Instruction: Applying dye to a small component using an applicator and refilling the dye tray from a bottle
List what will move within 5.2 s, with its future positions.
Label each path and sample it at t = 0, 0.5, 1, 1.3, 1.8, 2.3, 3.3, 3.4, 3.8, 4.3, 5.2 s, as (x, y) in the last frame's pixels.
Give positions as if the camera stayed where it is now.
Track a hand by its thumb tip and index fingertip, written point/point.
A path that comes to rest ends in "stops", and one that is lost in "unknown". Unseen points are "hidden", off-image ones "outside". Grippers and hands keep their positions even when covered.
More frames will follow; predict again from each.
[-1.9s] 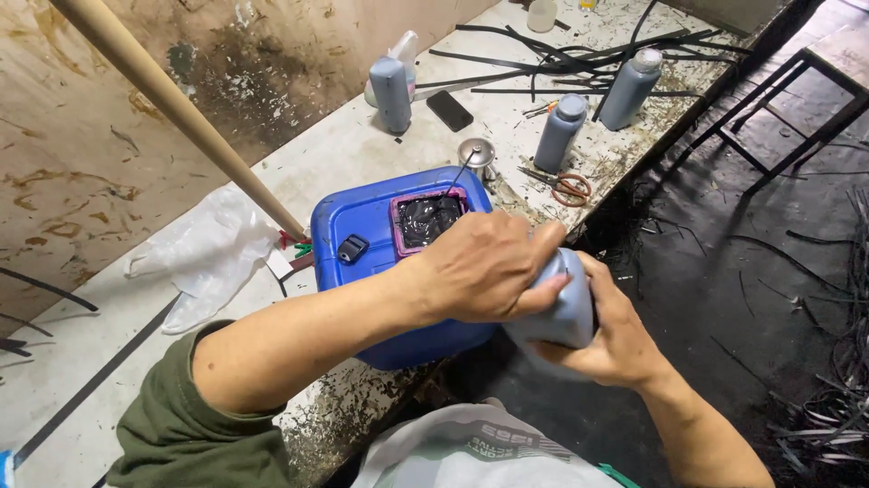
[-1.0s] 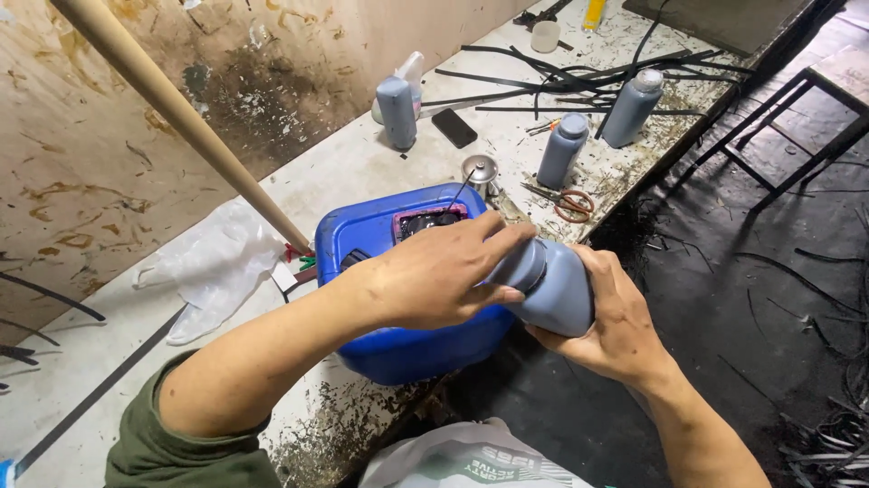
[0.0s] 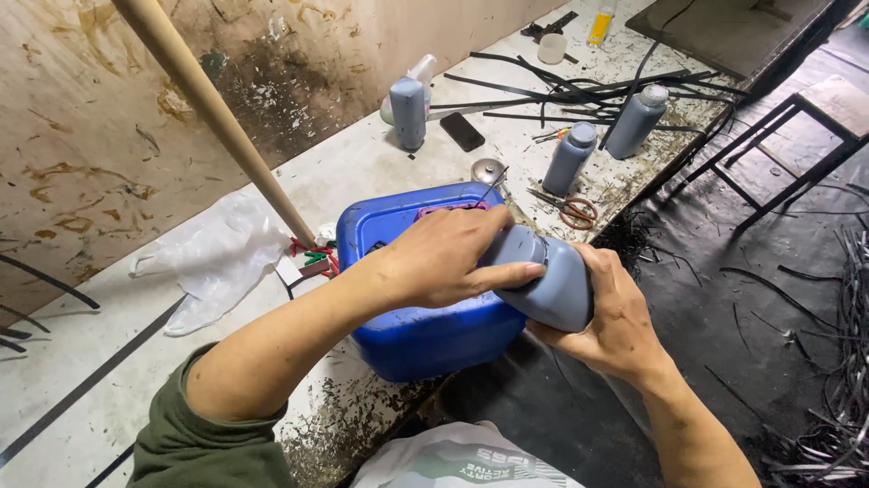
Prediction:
large grey dye bottle: (557, 290) (546, 289) (531, 286) (525, 283) (544, 259) (560, 229) (554, 211) (552, 211) (554, 209) stops
grey bottle cap: (516, 255) (498, 255) (479, 256) (471, 250) (403, 243) (387, 266) (392, 266) (390, 265) (387, 263) (384, 261) (380, 260)
left hand: (533, 270)/(511, 230) (516, 275)/(492, 230) (481, 286)/(493, 219) (489, 267)/(469, 228) (386, 236)/(412, 228) (359, 267)/(385, 251) (359, 273)/(370, 249) (359, 271)/(374, 246) (359, 267)/(374, 246) stops
right hand: (525, 328)/(568, 242) (515, 331)/(556, 238) (504, 328)/(537, 234) (499, 323)/(531, 233) (529, 304)/(553, 211) (554, 276)/(548, 188) (550, 259)/(523, 177) (548, 257)/(520, 176) (550, 255)/(517, 177) (549, 252)/(515, 173) (550, 252)/(510, 170)

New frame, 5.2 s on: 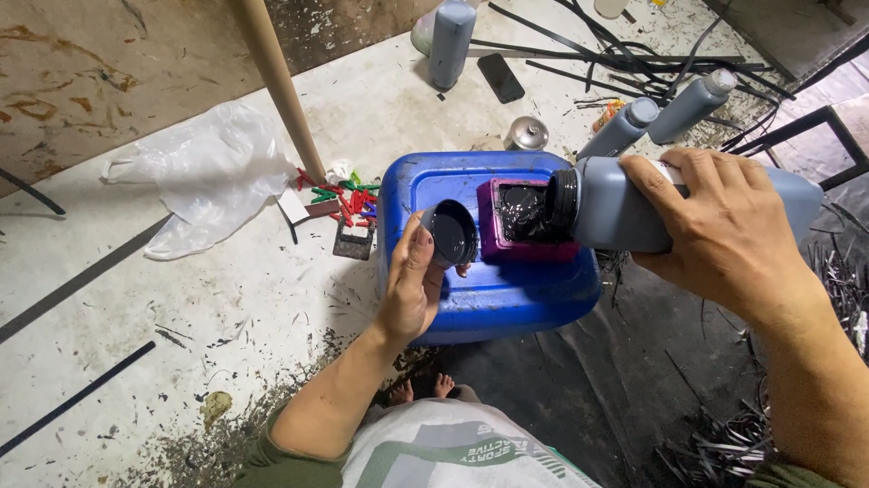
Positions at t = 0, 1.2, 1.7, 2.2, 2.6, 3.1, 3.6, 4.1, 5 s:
large grey dye bottle: (672, 206) (672, 198) (670, 195) (668, 187) (668, 187) (641, 206) (631, 198) (636, 194) (630, 226)
grey bottle cap: (451, 233) (450, 232) (450, 232) (450, 231) (451, 232) (454, 228) (495, 177) (529, 180) (566, 204)
left hand: (429, 234)/(445, 215) (430, 232)/(450, 222) (431, 233)/(450, 224) (432, 232)/(450, 222) (431, 232)/(447, 224) (435, 228)/(451, 223) (493, 193)/(501, 154) (525, 181)/(533, 164) (594, 201)/(535, 196)
right hand: (639, 255)/(630, 157) (633, 247)/(623, 155) (625, 240)/(619, 153) (624, 233)/(617, 146) (625, 231)/(615, 147) (605, 246)/(632, 157) (605, 252)/(660, 151) (611, 249)/(663, 145) (600, 257)/(641, 181)

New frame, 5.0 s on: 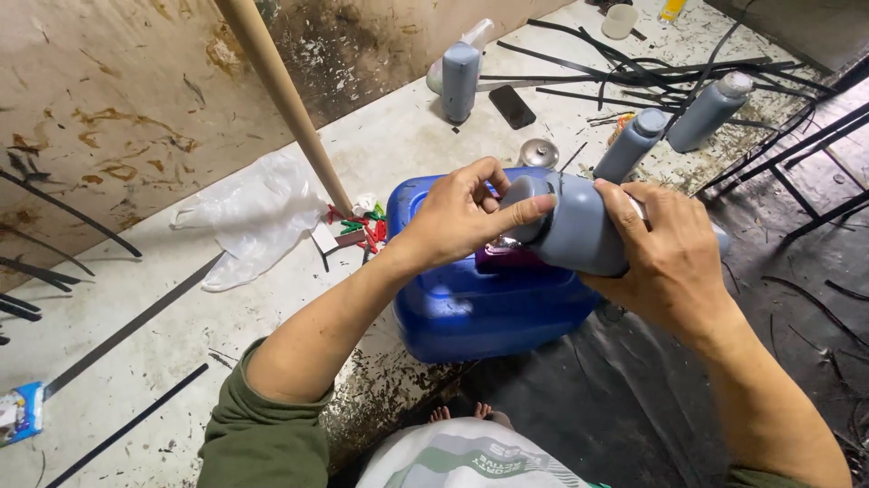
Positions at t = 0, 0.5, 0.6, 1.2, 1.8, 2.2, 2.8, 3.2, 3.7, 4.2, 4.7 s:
large grey dye bottle: (604, 228) (599, 241) (597, 239) (612, 241) (614, 241) (621, 241) (661, 240) (760, 183) (639, 103) (583, 111) (574, 123)
grey bottle cap: (527, 209) (551, 210) (548, 207) (570, 205) (575, 206) (582, 207) (653, 176) (847, 121) (669, 65) (593, 86) (584, 102)
left hand: (547, 203)/(502, 205) (546, 244)/(555, 165) (565, 181)/(523, 186) (563, 227)/(570, 187) (585, 221)/(577, 170) (587, 221)/(568, 177) (583, 246)/(594, 170) (533, 302)/(533, 304) (549, 295)/(543, 310) (524, 302)/(527, 321) (542, 282)/(542, 298)
right hand: (584, 261)/(604, 184) (579, 290)/(610, 191) (578, 286)/(612, 190) (587, 291)/(629, 191) (592, 293)/(629, 193) (599, 296)/(640, 191) (636, 279)/(704, 168) (702, 212)/(863, 167) (612, 113)/(681, 82) (564, 121)/(606, 99) (558, 136)/(605, 115)

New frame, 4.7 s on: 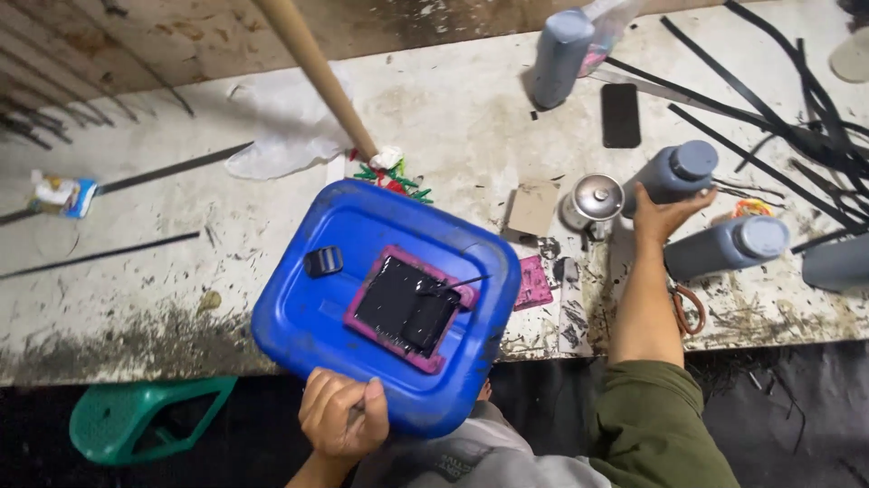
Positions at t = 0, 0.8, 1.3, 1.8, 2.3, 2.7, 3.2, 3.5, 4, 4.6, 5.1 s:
large grey dye bottle: (668, 178) (602, 190) stops
grey bottle cap: (695, 159) (629, 170) stops
thin black applicator stick: (460, 285) (414, 296) (371, 305) (365, 299) (373, 281) (363, 319) (348, 342) (345, 341) (389, 304) (355, 276) (377, 296)
left hand: (374, 382)/(370, 396) (362, 353)/(338, 248) (357, 351)/(340, 253) (352, 339)/(353, 271) (356, 338)/(358, 270) (357, 347)/(368, 227) (363, 345)/(374, 227) (361, 347)/(370, 230) stops
right hand: (640, 182)/(717, 186) (421, 298)/(422, 290) (383, 311)/(381, 304) (386, 302)/(381, 297) (393, 288)/(382, 285) (381, 318)/(370, 314) (368, 340)/(358, 339) (362, 343)/(352, 343) (398, 307)/(390, 305) (376, 280)/(363, 279) (396, 307)/(386, 304)

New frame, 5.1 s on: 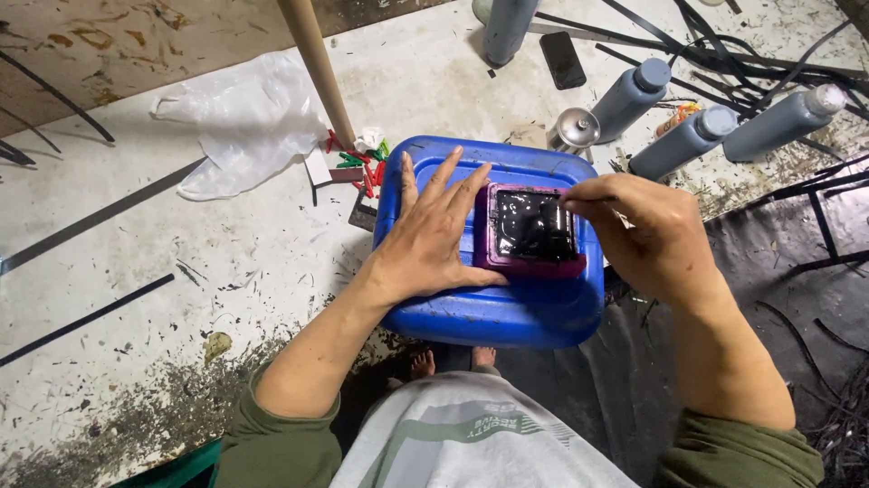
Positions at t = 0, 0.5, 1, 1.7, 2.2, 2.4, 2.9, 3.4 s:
thin black applicator stick: (553, 205) (549, 224) (545, 248) (536, 256) (541, 238) (533, 220) (540, 209) (551, 200)
right hand: (577, 206)/(568, 206) (574, 223)/(559, 225) (568, 251)/(556, 251) (564, 250)/(557, 250) (563, 223)/(556, 226) (564, 213)/(549, 215) (564, 207)/(549, 209) (574, 203)/(563, 205)

